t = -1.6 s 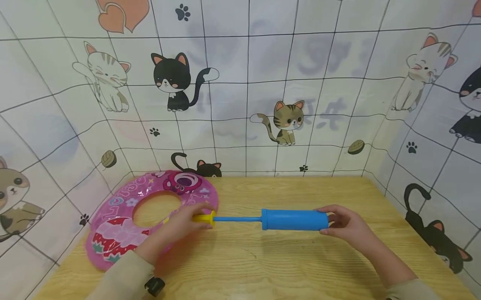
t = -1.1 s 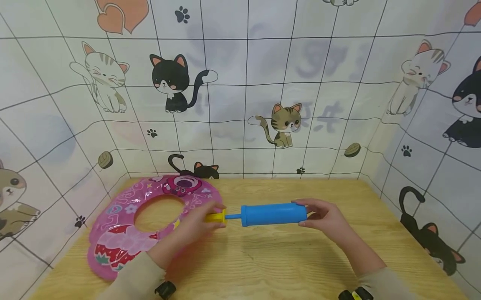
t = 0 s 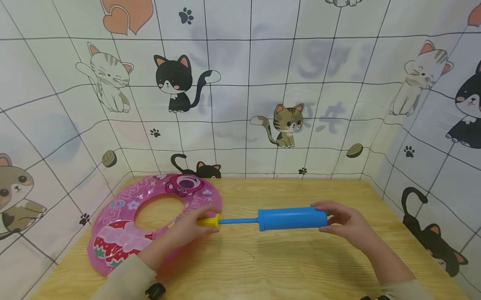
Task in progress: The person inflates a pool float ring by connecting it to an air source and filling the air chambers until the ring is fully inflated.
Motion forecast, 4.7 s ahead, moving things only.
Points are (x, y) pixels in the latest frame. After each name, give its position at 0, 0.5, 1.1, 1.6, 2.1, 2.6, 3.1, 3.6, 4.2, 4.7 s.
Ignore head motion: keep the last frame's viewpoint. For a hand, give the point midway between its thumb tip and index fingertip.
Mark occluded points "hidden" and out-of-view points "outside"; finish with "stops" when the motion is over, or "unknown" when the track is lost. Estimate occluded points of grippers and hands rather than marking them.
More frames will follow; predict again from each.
blue and yellow hand pump: (273, 219) (277, 225) (257, 229) (249, 229) (268, 232) (283, 235) (269, 234) (252, 232) (254, 230) (273, 231)
left hand: (223, 221) (219, 224) (231, 229) (233, 229) (226, 231) (220, 232) (222, 232) (232, 233) (232, 231) (223, 229)
right hand: (320, 217) (325, 224) (301, 229) (291, 229) (316, 232) (336, 235) (319, 236) (295, 232) (297, 231) (322, 230)

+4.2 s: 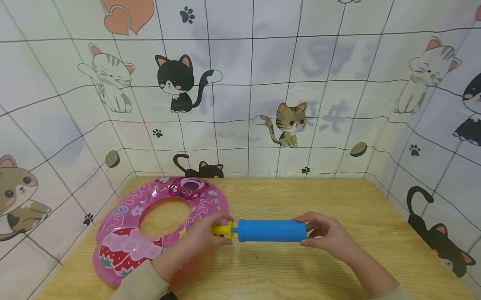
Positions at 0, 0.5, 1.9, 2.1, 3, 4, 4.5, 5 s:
blue and yellow hand pump: (257, 231) (277, 231) (253, 236) (254, 236) (286, 239) (254, 234) (257, 236) (280, 236)
left hand: (235, 231) (226, 229) (236, 236) (237, 237) (222, 233) (236, 233) (237, 236) (226, 234)
right hand: (301, 231) (325, 231) (295, 240) (295, 241) (339, 238) (299, 236) (302, 237) (330, 238)

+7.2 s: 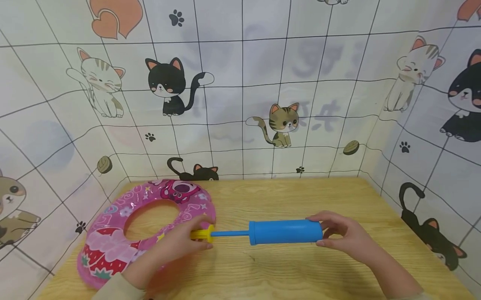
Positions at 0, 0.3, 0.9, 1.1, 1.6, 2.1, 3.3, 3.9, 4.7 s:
blue and yellow hand pump: (265, 232) (275, 233) (269, 233) (268, 232) (254, 231) (244, 225) (271, 226) (251, 227) (279, 230)
left hand: (217, 234) (210, 234) (206, 233) (208, 233) (223, 233) (229, 227) (219, 229) (233, 230) (228, 232)
right hand: (316, 230) (333, 229) (326, 229) (323, 230) (303, 228) (287, 219) (320, 223) (293, 225) (327, 227)

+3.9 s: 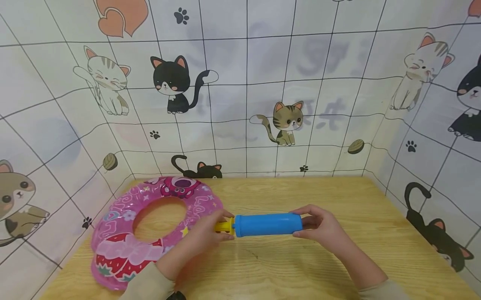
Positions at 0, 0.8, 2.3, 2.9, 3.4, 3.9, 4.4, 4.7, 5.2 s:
blue and yellow hand pump: (254, 225) (282, 228) (253, 229) (278, 225) (284, 226) (260, 226) (258, 225) (274, 224) (286, 224)
left hand: (236, 227) (231, 229) (235, 230) (227, 227) (223, 227) (233, 226) (234, 225) (227, 224) (223, 224)
right hand: (296, 223) (331, 226) (295, 227) (328, 222) (336, 224) (304, 224) (304, 224) (325, 221) (339, 223)

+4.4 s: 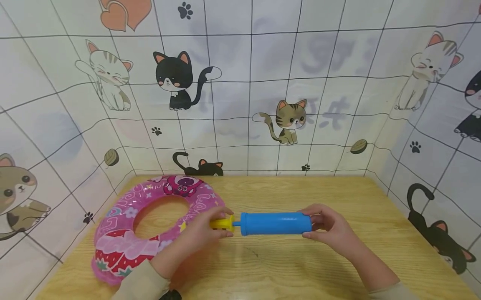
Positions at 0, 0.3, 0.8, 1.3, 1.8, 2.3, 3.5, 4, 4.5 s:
blue and yellow hand pump: (260, 223) (276, 223) (287, 224) (264, 223) (263, 222) (289, 221) (255, 224) (283, 220) (287, 225)
left hand: (236, 224) (229, 222) (224, 223) (236, 224) (237, 221) (225, 220) (237, 223) (226, 221) (229, 224)
right hand: (306, 223) (327, 221) (341, 224) (310, 221) (310, 222) (343, 221) (301, 225) (336, 220) (341, 226)

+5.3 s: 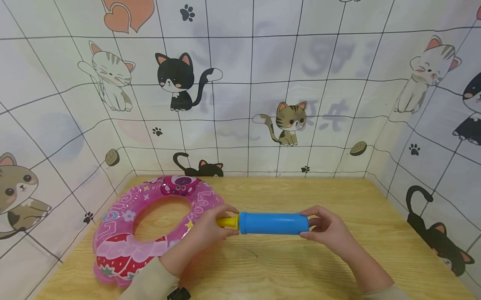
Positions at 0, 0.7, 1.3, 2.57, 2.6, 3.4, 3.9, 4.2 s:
blue and yellow hand pump: (259, 223) (296, 224) (272, 222) (289, 221) (290, 222) (261, 222) (265, 221) (281, 223)
pink inflatable swim ring: (159, 226) (152, 224) (155, 226) (147, 224) (147, 224) (154, 228) (154, 226) (151, 223)
left hand: (241, 222) (228, 220) (236, 222) (223, 220) (223, 220) (238, 223) (236, 220) (229, 221)
right hand: (304, 225) (352, 224) (318, 223) (345, 222) (346, 222) (305, 222) (312, 220) (334, 223)

